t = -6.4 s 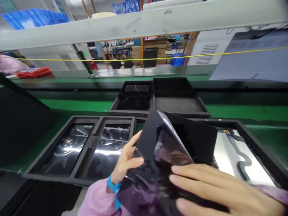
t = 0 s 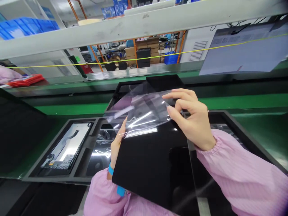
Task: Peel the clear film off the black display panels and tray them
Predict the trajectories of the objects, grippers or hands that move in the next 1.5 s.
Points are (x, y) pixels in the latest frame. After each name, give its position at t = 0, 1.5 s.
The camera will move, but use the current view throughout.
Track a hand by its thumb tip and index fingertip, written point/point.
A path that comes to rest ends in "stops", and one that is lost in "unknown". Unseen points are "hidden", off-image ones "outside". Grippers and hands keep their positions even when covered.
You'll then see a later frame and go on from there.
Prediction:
black display panel with clear film: (155, 156) (169, 145)
left hand: (127, 128)/(130, 119) (133, 128)/(130, 112)
right hand: (170, 108)/(180, 121) (172, 103)/(179, 113)

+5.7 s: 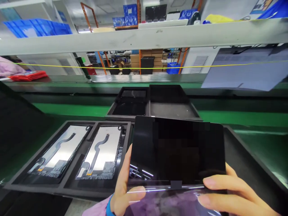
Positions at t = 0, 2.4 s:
black display panel with clear film: (178, 165) (167, 179)
left hand: (144, 185)/(132, 147) (137, 143)/(138, 143)
right hand: (217, 206)/outside (178, 128)/(187, 139)

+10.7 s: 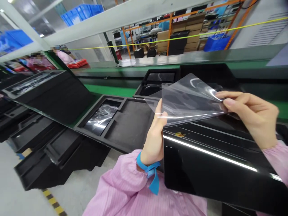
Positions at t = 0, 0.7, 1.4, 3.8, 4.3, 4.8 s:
black display panel with clear film: (216, 147) (166, 101) (133, 125) stops
black display panel with clear film: hidden (194, 152) (194, 152) (198, 151) (181, 148) (188, 150)
left hand: (168, 111)/(164, 97) (133, 98)/(127, 87) (126, 112)/(124, 104) (172, 153)/(160, 114) (167, 124)/(165, 105) (155, 117)/(160, 102)
right hand: (224, 102)/(234, 115) (207, 105)/(203, 103) (181, 172)/(176, 165) (265, 185)/(251, 183) (232, 149)/(222, 158) (223, 103)/(242, 122)

